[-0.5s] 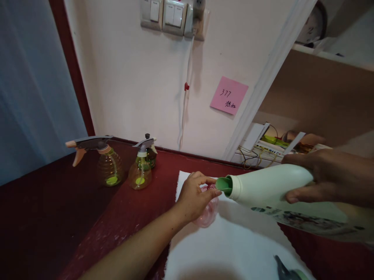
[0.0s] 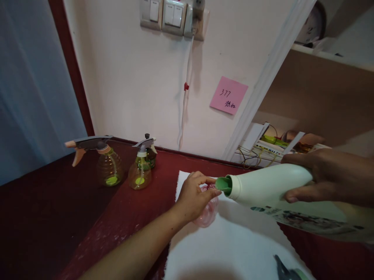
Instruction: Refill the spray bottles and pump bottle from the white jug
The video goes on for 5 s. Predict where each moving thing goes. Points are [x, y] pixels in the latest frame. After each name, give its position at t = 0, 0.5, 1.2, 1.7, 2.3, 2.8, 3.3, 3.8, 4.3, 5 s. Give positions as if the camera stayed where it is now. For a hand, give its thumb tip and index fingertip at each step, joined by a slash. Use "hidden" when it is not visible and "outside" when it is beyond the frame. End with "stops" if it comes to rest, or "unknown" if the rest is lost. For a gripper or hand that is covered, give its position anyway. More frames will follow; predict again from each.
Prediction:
white jug with green spout: hidden hidden [324, 203] [273, 178] [243, 172] [256, 169] stops
grey and green spray head: [285, 269] [285, 269] [285, 269] [285, 269] [285, 269] [285, 269] [285, 269] [285, 269] [290, 279] [284, 246]
pink spray bottle: [206, 211] [206, 210] [208, 205] stops
left hand: [218, 191]/[221, 184] [218, 190]/[220, 185] [218, 185]/[215, 181] [219, 185]/[214, 180] [219, 185]/[215, 179] [216, 185]/[216, 178] [216, 183]/[203, 162] [216, 187]/[202, 166] [203, 164]/[201, 158] [259, 217]/[237, 189]

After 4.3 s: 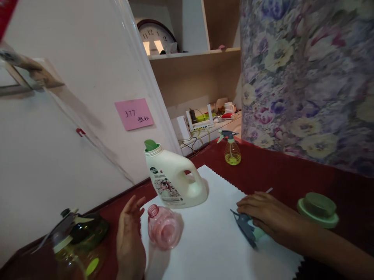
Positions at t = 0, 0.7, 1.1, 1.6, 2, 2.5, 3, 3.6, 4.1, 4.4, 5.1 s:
grey and green spray head: [247, 227] [207, 227] [155, 218] [111, 173] [120, 179] [138, 204] [147, 207] [147, 209] [144, 214] [145, 210] [143, 213]
left hand: [128, 209]/[135, 197] [168, 232]/[165, 207] [130, 235]/[127, 198] [97, 209]/[106, 197] [100, 207]/[110, 197] [130, 207]/[134, 198] [146, 210]/[146, 200] [150, 215]/[146, 202] [157, 216]/[150, 206] [155, 214]/[151, 202] [153, 218]/[151, 201]
right hand: [254, 218]/[237, 214] [218, 221]/[207, 210] [166, 217]/[158, 202] [100, 184]/[119, 165] [109, 187]/[126, 172] [135, 209]/[141, 197] [149, 209]/[150, 203] [155, 211]/[154, 203] [157, 213]/[154, 205] [158, 210]/[155, 205] [158, 209]/[154, 206]

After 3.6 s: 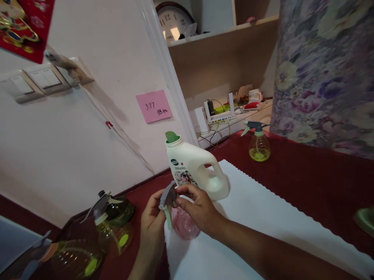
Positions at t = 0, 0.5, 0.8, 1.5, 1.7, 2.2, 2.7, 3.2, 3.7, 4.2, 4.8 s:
left hand: [172, 203]/[167, 191] [178, 205]/[171, 195] [176, 204]/[171, 191] [174, 206]/[171, 191] [174, 207]/[172, 196] [171, 204]/[170, 195] [154, 197]/[161, 188] [168, 197]/[170, 189] stops
right hand: [177, 200]/[175, 193] [178, 203]/[175, 195] [180, 200]/[176, 194] [179, 199]/[175, 196] [178, 200]/[175, 195] [176, 204]/[176, 197] [175, 205]/[176, 196] [175, 206]/[171, 207] [171, 211]/[171, 207] [172, 212]/[170, 206] [171, 212]/[171, 200]

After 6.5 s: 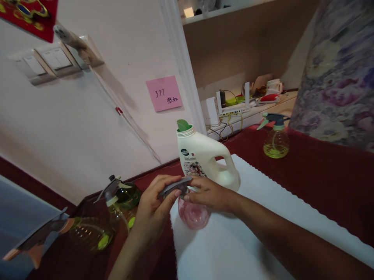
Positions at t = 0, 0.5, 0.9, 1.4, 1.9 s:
left hand: [179, 188]/[182, 180] [178, 188]/[183, 180] [179, 188]/[182, 180] [178, 188]/[181, 180] [155, 180]/[153, 163]

